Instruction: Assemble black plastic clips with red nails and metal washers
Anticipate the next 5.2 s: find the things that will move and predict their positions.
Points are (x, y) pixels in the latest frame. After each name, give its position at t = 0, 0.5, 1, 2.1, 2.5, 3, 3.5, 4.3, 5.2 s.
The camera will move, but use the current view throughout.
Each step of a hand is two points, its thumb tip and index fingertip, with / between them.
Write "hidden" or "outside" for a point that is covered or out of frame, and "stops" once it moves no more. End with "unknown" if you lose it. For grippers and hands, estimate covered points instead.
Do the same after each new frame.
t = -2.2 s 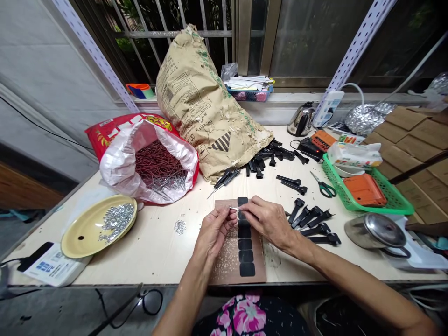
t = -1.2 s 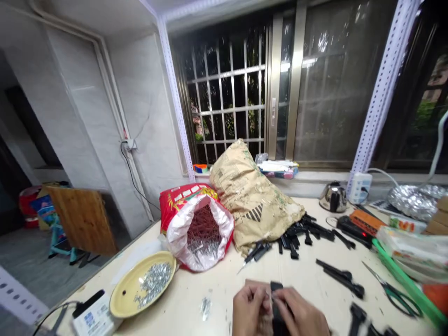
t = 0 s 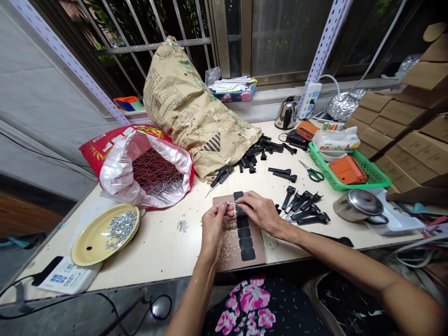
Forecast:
black plastic clip with nail: (253, 208) (264, 203) (266, 199) (263, 207) (288, 215) hidden hidden hidden hidden
black plastic clip with nail: (217, 178) (217, 178) (217, 178) (217, 178) (216, 179) (226, 191) (244, 207) (233, 210) (237, 213)
left hand: (229, 202)/(230, 205) (228, 217)/(227, 206) (228, 219)/(227, 206) (228, 220)/(226, 208) (208, 200)/(206, 195) (206, 204)/(209, 207) (177, 220)/(180, 217) (186, 211)/(189, 212) (202, 211)/(205, 210)
right hand: (240, 206)/(237, 204) (251, 207)/(251, 210) (252, 211)/(251, 217) (248, 213)/(248, 215) (272, 216)/(274, 217) (221, 205)/(207, 205) (231, 212)/(224, 214) (215, 213)/(207, 211) (215, 213)/(211, 212)

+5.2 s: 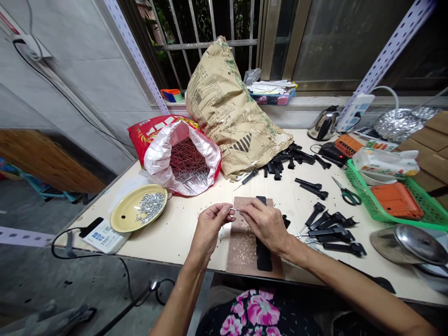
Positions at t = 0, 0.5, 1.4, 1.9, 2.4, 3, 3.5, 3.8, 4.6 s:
black plastic clip with nail: (262, 217) (290, 217) (301, 230) (283, 227) (255, 221) (261, 220) (266, 221) (267, 221) (271, 224)
left hand: (231, 207)/(232, 207) (242, 220)/(242, 220) (197, 217)/(200, 215) (207, 208)/(210, 211) (224, 212)/(225, 212) (229, 212)/(230, 211) (235, 212)/(236, 212) (237, 213)/(238, 214) (245, 215)/(245, 216)
right hand: (243, 212)/(238, 210) (280, 208)/(274, 204) (291, 226)/(286, 221) (273, 224)/(267, 219) (239, 217)/(233, 213) (242, 217)/(238, 216) (247, 218)/(246, 217) (248, 218)/(248, 218) (256, 221)/(252, 219)

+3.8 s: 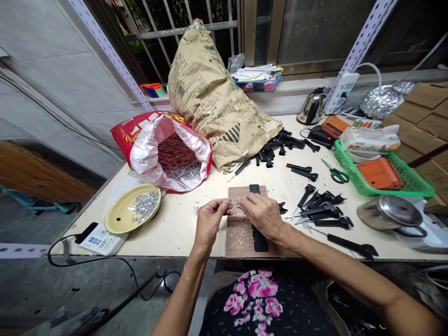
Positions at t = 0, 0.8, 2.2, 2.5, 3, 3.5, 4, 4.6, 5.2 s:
black plastic clip with nail: (258, 206) (263, 209) hidden (278, 207) (307, 207) hidden hidden hidden hidden
black plastic clip with nail: (242, 167) (242, 167) (242, 167) (242, 167) (242, 167) (240, 173) (245, 176) (241, 197) (246, 201)
left hand: (229, 202)/(230, 203) (237, 203)/(238, 205) (245, 210)/(244, 198) (245, 210)/(244, 198) (243, 211)/(243, 199) (193, 214)/(194, 205) (194, 204)/(198, 205) (207, 194)/(208, 195) (215, 195)/(215, 195)

